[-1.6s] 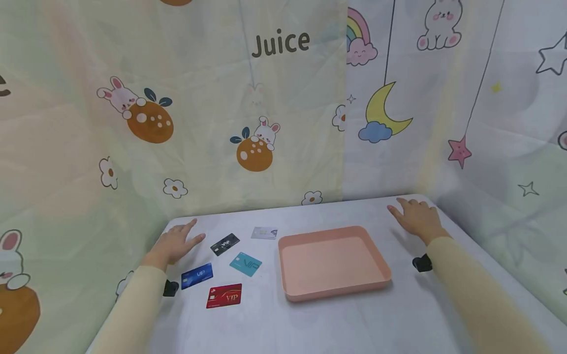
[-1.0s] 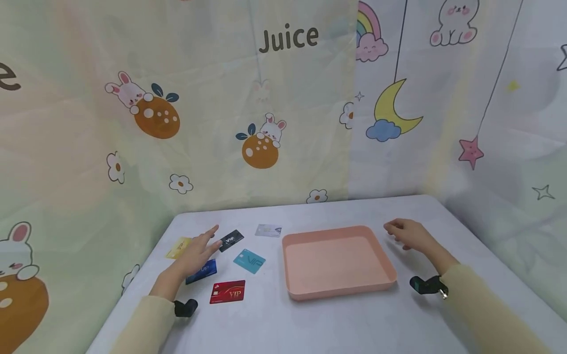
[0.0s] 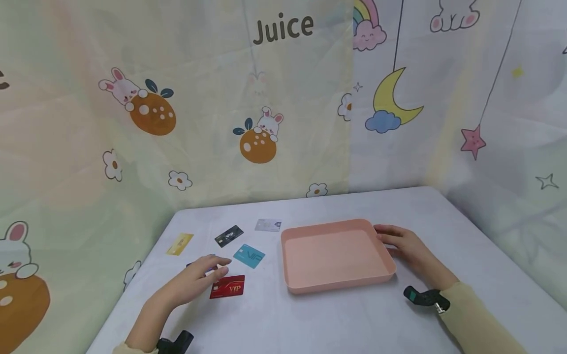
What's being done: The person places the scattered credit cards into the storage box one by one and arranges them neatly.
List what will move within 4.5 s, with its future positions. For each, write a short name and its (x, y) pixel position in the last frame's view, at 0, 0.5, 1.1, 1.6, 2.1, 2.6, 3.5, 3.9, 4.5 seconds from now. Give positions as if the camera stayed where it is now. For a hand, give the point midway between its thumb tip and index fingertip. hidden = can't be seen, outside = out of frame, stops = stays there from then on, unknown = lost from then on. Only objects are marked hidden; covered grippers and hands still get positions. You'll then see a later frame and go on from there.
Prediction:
left hand: (231, 270) (219, 296) (217, 291) (218, 292) (219, 292) (220, 290) (221, 288) (219, 288) (224, 275)

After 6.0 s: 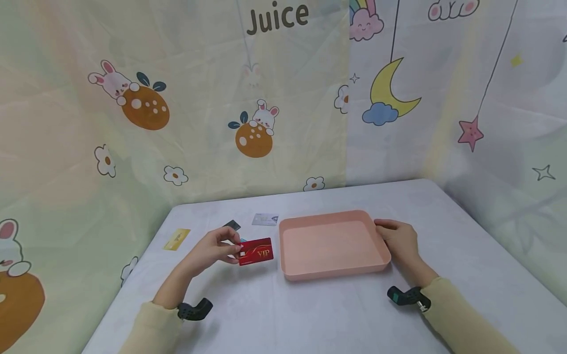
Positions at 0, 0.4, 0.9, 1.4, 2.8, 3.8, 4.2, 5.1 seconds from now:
red VIP card: (256, 252) (267, 243) (299, 245) (319, 248) (355, 255) (365, 256) stops
left hand: (241, 246) (255, 238) (286, 238) (307, 242) (345, 247) (358, 252) stops

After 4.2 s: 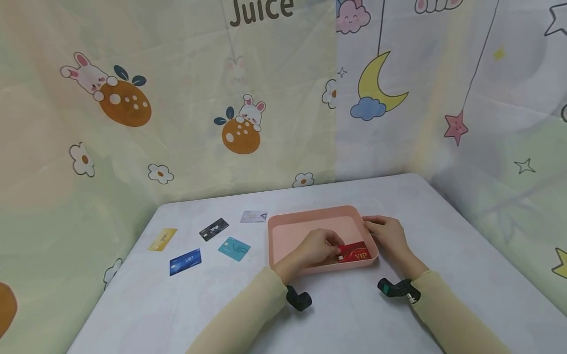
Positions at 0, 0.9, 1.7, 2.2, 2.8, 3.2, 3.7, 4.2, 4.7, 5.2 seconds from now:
left hand: (346, 250) (345, 248) (322, 250) (286, 245) (243, 246) (226, 245) (213, 246) (199, 249) (191, 255) (181, 259)

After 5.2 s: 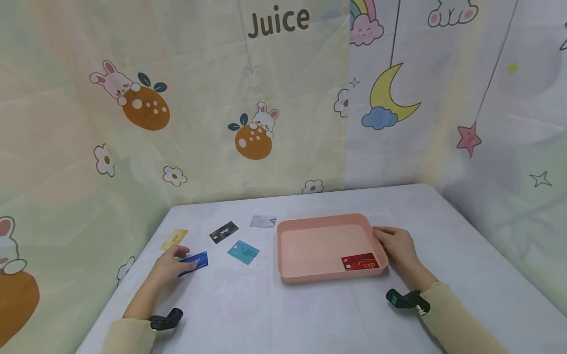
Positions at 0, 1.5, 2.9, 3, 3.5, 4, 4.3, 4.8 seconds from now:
dark blue VIP card: (193, 263) (190, 263) (193, 258) (194, 258) (200, 257) (206, 252) (213, 249) (221, 244)
left hand: (191, 260) (182, 267) (180, 258) (181, 257) (187, 255) (193, 250) (201, 248) (209, 242)

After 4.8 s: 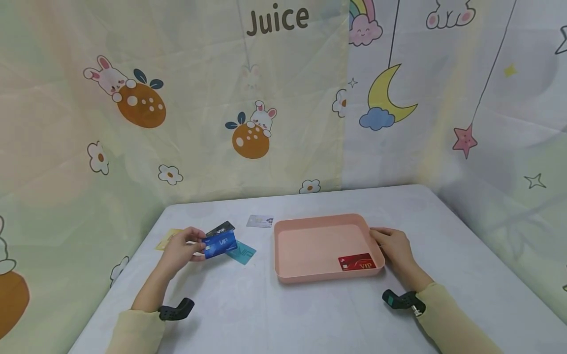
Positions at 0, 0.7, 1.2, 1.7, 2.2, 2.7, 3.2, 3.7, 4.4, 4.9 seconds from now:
dark blue VIP card: (220, 245) (236, 240) (247, 240) (257, 239) (268, 237) (278, 236) (290, 236) (303, 238) (311, 242) (321, 243)
left hand: (205, 242) (221, 237) (233, 237) (243, 235) (254, 233) (264, 231) (277, 231) (290, 234) (301, 237) (312, 238)

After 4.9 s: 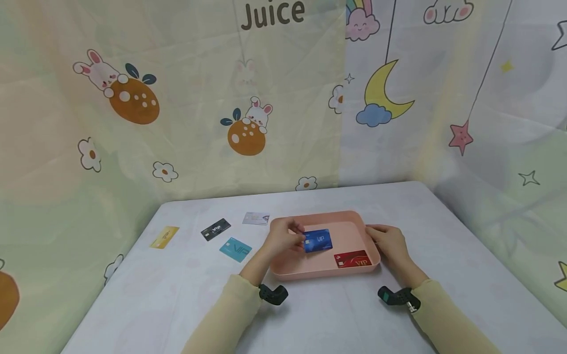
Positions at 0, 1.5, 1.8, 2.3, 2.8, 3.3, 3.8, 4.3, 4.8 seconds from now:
dark blue VIP card: (317, 241) (346, 242) stops
left hand: (307, 236) (334, 236) (337, 237) (338, 237) (337, 236) (328, 229) (307, 219) (272, 215) (244, 228)

